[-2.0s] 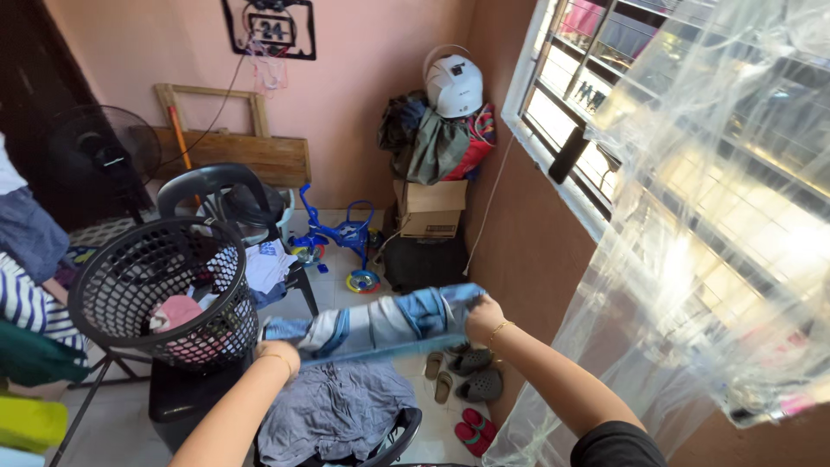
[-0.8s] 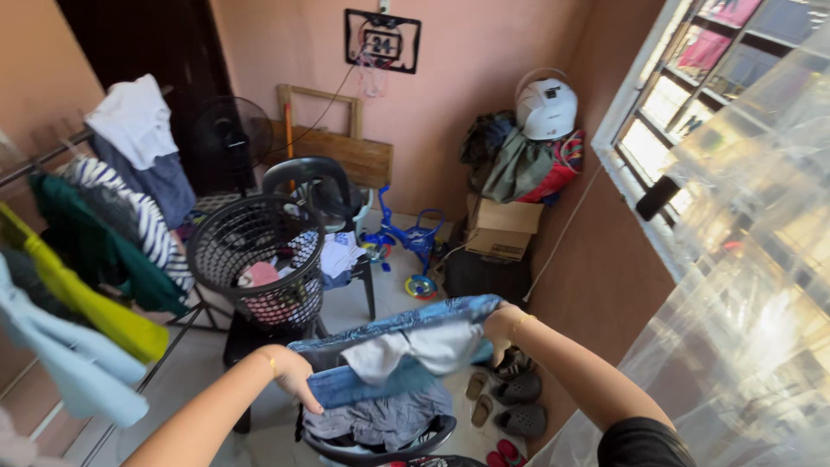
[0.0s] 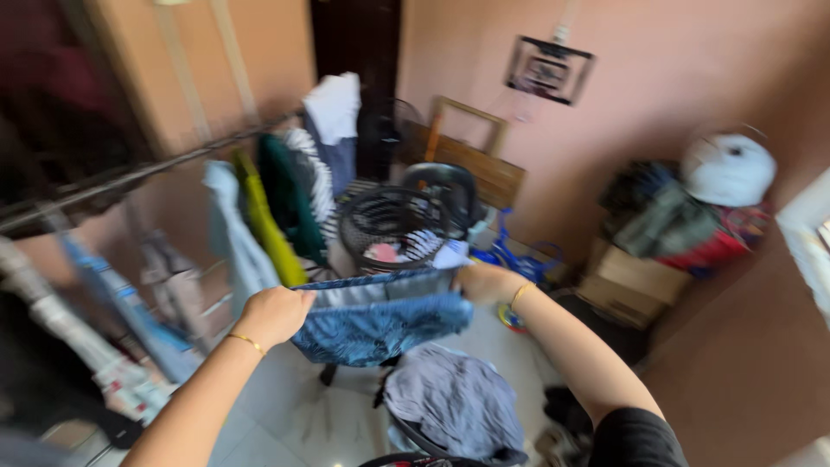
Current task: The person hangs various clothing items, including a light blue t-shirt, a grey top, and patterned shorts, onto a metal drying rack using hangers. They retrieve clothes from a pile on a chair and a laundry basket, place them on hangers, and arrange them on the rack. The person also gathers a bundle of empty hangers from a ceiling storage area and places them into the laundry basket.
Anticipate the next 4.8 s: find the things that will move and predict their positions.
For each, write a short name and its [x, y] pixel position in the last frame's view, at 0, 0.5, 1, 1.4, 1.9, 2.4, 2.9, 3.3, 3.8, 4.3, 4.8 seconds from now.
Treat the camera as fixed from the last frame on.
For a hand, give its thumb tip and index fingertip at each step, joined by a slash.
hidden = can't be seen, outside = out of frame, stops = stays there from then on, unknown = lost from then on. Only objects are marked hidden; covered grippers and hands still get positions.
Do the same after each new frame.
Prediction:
blue leaf-patterned shorts: [383, 318] [232, 401] outside outside outside outside outside outside outside outside outside
left hand: [305, 300]/[294, 312] [106, 408]/[105, 412] outside outside outside unknown
right hand: [464, 299]/[453, 295] [322, 323]/[320, 320] [203, 388]/[201, 386] outside/[94, 466] outside outside outside outside outside outside outside

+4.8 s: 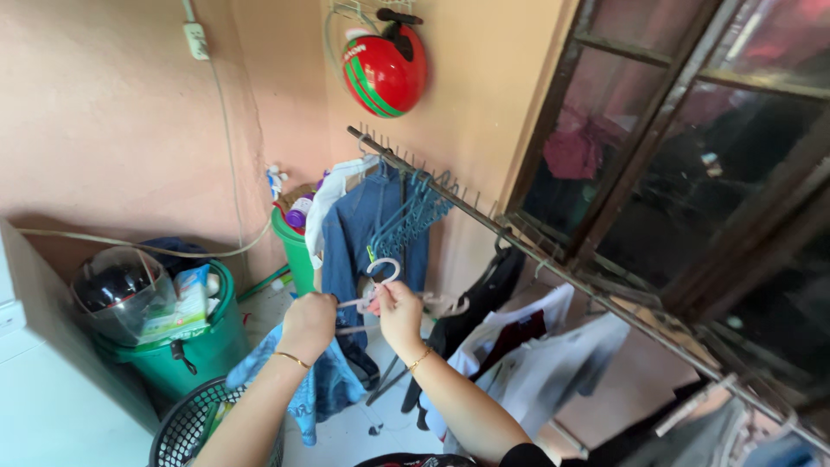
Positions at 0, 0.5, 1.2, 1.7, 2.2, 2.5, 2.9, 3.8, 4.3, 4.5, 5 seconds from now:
blue leaf-patterned shorts: [311, 379] [312, 385] [365, 422] outside outside outside outside outside outside outside outside
pale pink plastic hanger: [383, 305] [364, 297] [384, 377] outside outside outside outside outside outside outside outside
left hand: [323, 310]/[328, 311] [300, 298]/[307, 299] [331, 352]/[335, 353] [428, 427]/[423, 428] outside outside outside outside outside outside outside
right hand: [378, 285]/[373, 288] [357, 422]/[373, 413] [513, 462]/[500, 445] outside outside outside outside outside unknown

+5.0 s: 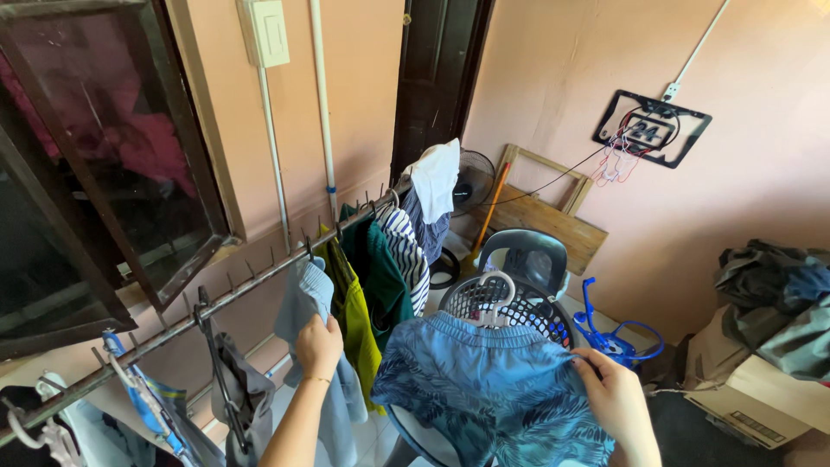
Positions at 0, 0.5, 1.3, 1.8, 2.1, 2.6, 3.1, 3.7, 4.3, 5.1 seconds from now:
blue leaf-patterned shorts: [482, 389] [491, 384] [519, 388] [533, 366] [547, 369] [509, 354] [516, 348] [559, 315] [508, 298] [438, 302]
pale pink plastic hanger: [493, 311] [486, 310] [530, 311] [558, 294] [582, 293] [537, 286] [543, 276] [592, 254] [522, 236] [434, 234]
light blue garment on hanger: [315, 337] [308, 338] [273, 368] [281, 343] stops
lime green garment on hanger: [353, 318] [353, 318] [353, 318] [368, 319] [377, 324] [353, 358] [349, 347] [380, 265] stops
dark green garment on hanger: [380, 275] [380, 275] [380, 275] [380, 275] [380, 275] [380, 275] [380, 275] [384, 280] [387, 293] [383, 296]
left hand: [332, 315]/[324, 327] [332, 338]/[324, 352] [337, 342]/[320, 331] [377, 265]/[376, 266] [376, 268]/[376, 262] [344, 301]/[344, 292] [348, 306]/[326, 291] [400, 261]/[392, 267] [396, 253]/[390, 262] [377, 283]/[373, 292]
right hand: [576, 361]/[574, 353] [570, 359]/[569, 349] [614, 366]/[614, 354] [633, 366]/[634, 358] [649, 369]/[653, 365] [600, 351]/[604, 345] [611, 344]/[612, 338] [652, 322]/[654, 316] [593, 289]/[594, 280] [494, 277]/[491, 269]

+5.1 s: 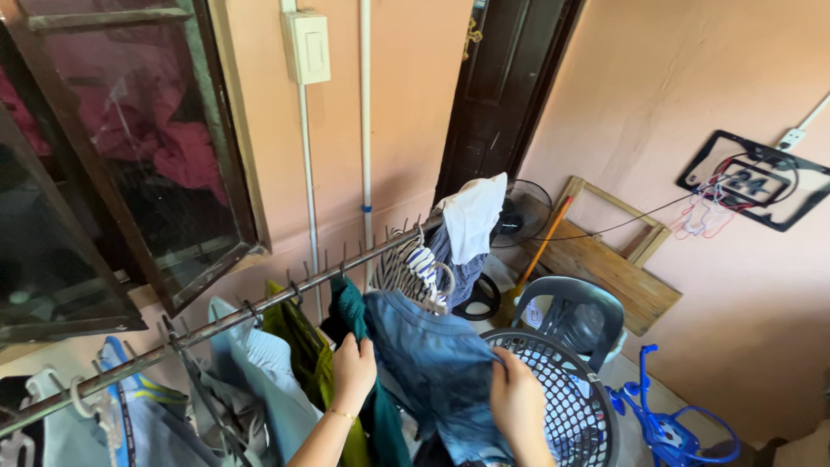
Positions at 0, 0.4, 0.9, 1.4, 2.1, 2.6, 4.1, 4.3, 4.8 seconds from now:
blue leaf-patterned shorts: [434, 370] [389, 335] [379, 326] [381, 313] [381, 313] [381, 313] hidden hidden hidden
dark green garment on hanger: [361, 363] [337, 366] [338, 370] [354, 351] [354, 351] [354, 351] [354, 351] hidden hidden
left hand: [367, 336]/[362, 345] [352, 332]/[347, 342] [351, 338]/[346, 346] [372, 348]/[349, 335] [442, 423]/[437, 403] outside outside outside outside
right hand: [498, 362]/[497, 350] [426, 341]/[427, 324] [400, 329]/[401, 315] [427, 343]/[438, 324] outside outside outside outside outside

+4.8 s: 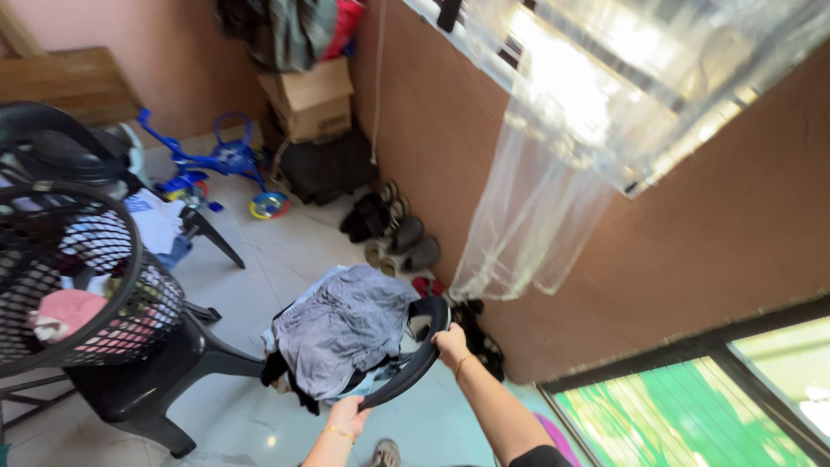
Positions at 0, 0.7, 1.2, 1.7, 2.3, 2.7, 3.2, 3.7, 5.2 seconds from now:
black plastic chair piled with clothes: [353, 337] [425, 368] [405, 348] hidden hidden hidden hidden hidden hidden
left hand: [364, 391]/[367, 391] [456, 430]/[461, 439] [343, 327]/[345, 333] outside unknown
right hand: [429, 334]/[433, 321] [519, 372]/[521, 355] [509, 284]/[526, 273] outside unknown

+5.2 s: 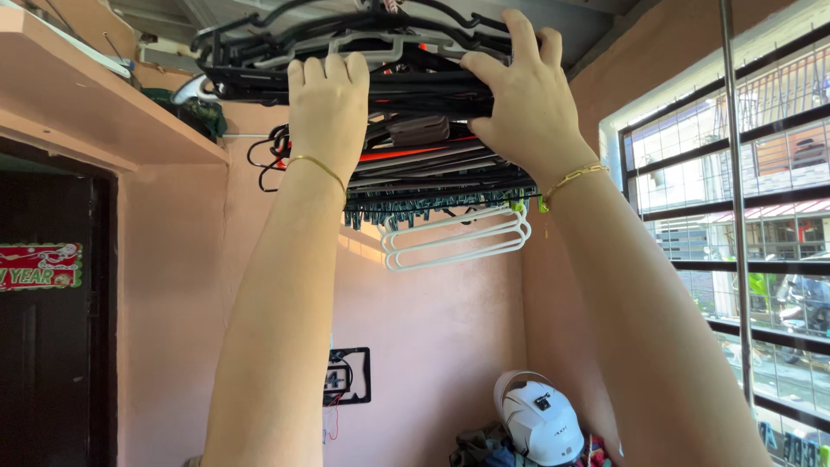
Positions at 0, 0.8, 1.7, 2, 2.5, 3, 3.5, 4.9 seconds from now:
bundle of black and grey hangers: [383, 62] [309, 46] [286, 47] [298, 54] [243, 66] [164, 118] [173, 126] [176, 122]
bunch of red and black hangers: [409, 153] [409, 153] [409, 153] [409, 153] [420, 132] [405, 139] [435, 130] [426, 127]
left hand: [344, 90]/[345, 67] [280, 72]/[274, 42] [304, 45]/[291, 23] [316, 58]/[300, 23] [296, 55]/[294, 27] [155, 134]/[141, 111] [141, 159]/[140, 140] [150, 151]/[149, 131]
right hand: [480, 125]/[465, 67] [422, 69]/[421, 10] outside [560, 21]/[595, 1] [505, 104]/[515, 102] [488, 101]/[512, 120] [509, 63]/[510, 118] [436, 144]/[443, 94]

